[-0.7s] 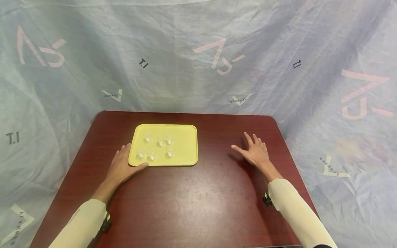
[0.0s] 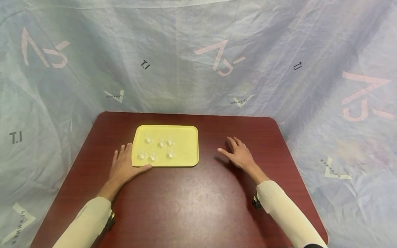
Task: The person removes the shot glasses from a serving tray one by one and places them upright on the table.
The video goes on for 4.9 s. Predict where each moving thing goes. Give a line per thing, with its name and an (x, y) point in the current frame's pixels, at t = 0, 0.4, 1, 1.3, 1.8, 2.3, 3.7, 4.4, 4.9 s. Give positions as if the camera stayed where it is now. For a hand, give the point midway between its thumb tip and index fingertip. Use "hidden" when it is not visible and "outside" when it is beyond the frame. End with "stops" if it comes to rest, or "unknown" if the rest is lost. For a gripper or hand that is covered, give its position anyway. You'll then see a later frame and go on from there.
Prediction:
clear shot glass: (171, 154) (171, 154) (171, 154) (171, 154) (171, 154) (171, 154) (172, 153) (176, 149) (184, 144)
right hand: (225, 143) (213, 144) (199, 145) (194, 146) (186, 144) (176, 151) (171, 153) (175, 151) (183, 145)

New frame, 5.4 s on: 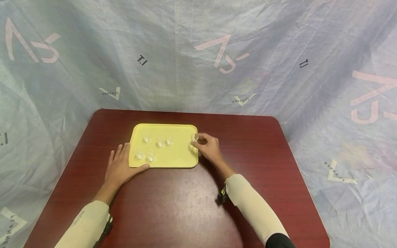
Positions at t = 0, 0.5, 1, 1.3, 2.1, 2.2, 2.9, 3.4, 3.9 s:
clear shot glass: (195, 138) (208, 132) (221, 132) (224, 130) (222, 126) stops
right hand: (193, 139) (207, 133) (221, 132) (224, 130) (222, 127) (223, 127) (222, 128) (223, 130) (225, 133)

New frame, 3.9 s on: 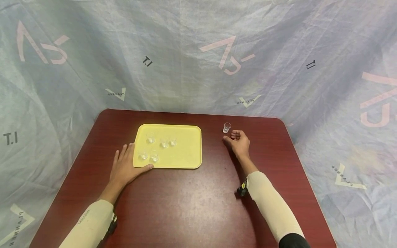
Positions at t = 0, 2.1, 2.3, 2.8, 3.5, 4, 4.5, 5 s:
right hand: (229, 134) (186, 141) (182, 141) (177, 140) (174, 139) (173, 140) (174, 142) (178, 143)

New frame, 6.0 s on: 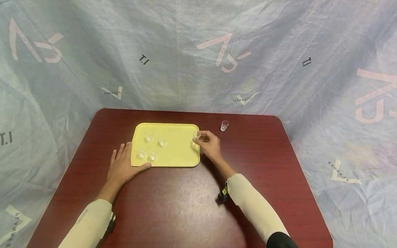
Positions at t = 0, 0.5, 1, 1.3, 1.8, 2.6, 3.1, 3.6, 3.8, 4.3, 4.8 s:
clear shot glass: (197, 136) (209, 135) (226, 136) (234, 134) (237, 129) stops
right hand: (196, 136) (209, 136) (227, 134) (235, 132) (238, 128) (239, 130) (238, 136) (230, 138) (225, 138) (215, 137) (201, 137)

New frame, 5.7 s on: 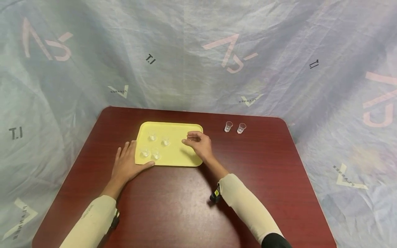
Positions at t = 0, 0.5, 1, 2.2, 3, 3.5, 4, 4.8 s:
clear shot glass: (166, 141) (166, 141) (166, 141) (171, 142) (184, 145) (192, 144) (204, 142) (230, 140)
right hand: (185, 137) (178, 138) (170, 138) (170, 142) (183, 145) (191, 144) (204, 141) (232, 139)

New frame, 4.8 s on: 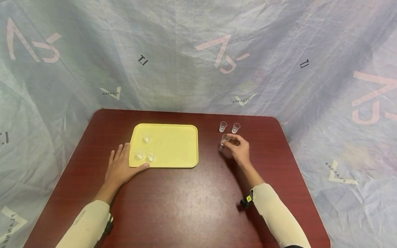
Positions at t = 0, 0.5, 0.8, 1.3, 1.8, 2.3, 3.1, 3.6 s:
clear shot glass: (225, 140) (239, 137) (244, 136) (247, 131) stops
right hand: (226, 139) (242, 135) (246, 133) (249, 129) (250, 128) (250, 132) (243, 138) (232, 137)

